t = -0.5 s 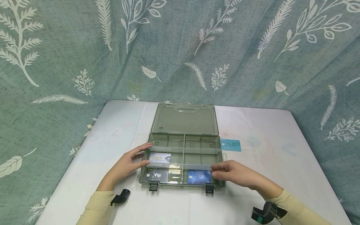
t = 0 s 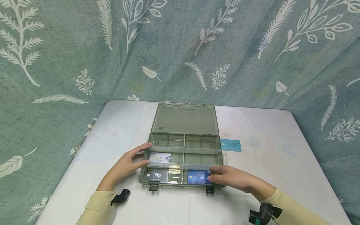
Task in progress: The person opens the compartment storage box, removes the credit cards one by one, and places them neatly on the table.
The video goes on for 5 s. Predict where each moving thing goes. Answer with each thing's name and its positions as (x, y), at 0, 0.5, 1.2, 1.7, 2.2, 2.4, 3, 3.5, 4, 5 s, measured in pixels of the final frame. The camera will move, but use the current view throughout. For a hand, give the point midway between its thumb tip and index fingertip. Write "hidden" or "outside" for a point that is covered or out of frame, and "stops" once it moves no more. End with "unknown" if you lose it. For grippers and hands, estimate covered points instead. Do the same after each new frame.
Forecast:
dark blue VIP card: (199, 177) (195, 177) (194, 177) (195, 176) (194, 175) (194, 175) (190, 173) (190, 174) (191, 174) (195, 174)
right hand: (202, 172) (198, 172) (198, 172) (200, 170) (199, 169) (198, 170) (194, 165) (186, 167) (184, 170) (192, 169)

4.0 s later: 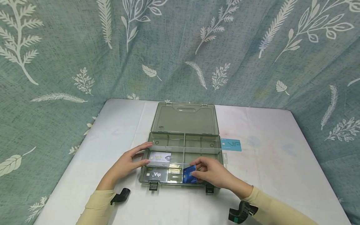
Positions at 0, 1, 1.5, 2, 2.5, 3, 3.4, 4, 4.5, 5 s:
dark blue VIP card: (191, 174) (195, 174) (199, 172) (206, 168) (217, 161) (232, 153) (245, 146) (253, 145) stops
right hand: (184, 169) (192, 169) (197, 165) (205, 161) (216, 154) (230, 146) (243, 139) (251, 140) (248, 141) (248, 142)

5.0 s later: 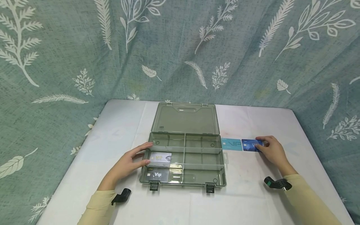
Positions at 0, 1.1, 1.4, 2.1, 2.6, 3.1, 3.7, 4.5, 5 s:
right hand: (249, 142) (251, 143) (249, 144) (235, 147) (224, 150) (210, 152) (197, 152) (180, 152) (169, 152)

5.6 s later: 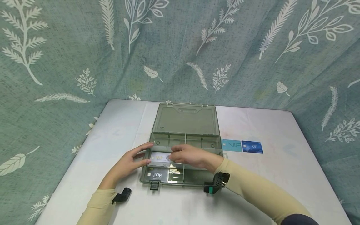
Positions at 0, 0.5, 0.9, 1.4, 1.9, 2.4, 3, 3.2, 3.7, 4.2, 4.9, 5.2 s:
white card with gold lettering: (161, 159) (160, 159) (159, 159) (159, 158) (158, 157) (155, 156) (155, 155) (154, 155) (155, 155) (155, 156) (158, 156) (162, 155)
right hand: (163, 153) (161, 154) (159, 154) (161, 152) (159, 152) (157, 150) (155, 148) (153, 149) (150, 150) (151, 151) (155, 150) (159, 150)

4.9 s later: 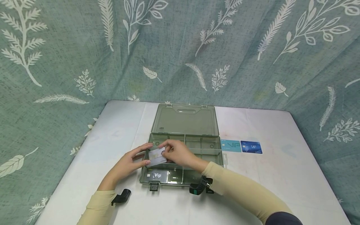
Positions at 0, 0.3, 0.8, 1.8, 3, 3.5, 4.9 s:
white card with gold lettering: (157, 156) (161, 156) (169, 155) (189, 153) (216, 152) (229, 153) (234, 158)
right hand: (154, 151) (159, 151) (167, 149) (187, 146) (214, 147) (227, 147) (232, 155)

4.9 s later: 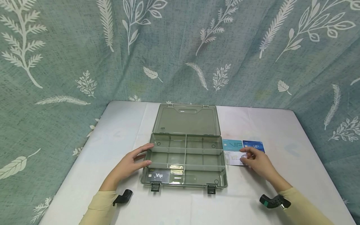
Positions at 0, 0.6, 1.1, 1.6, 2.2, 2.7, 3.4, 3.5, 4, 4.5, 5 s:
right hand: (233, 155) (233, 155) (233, 156) (234, 155) (233, 153) (225, 152) (213, 153) (211, 154) (200, 157) (187, 160) (169, 164)

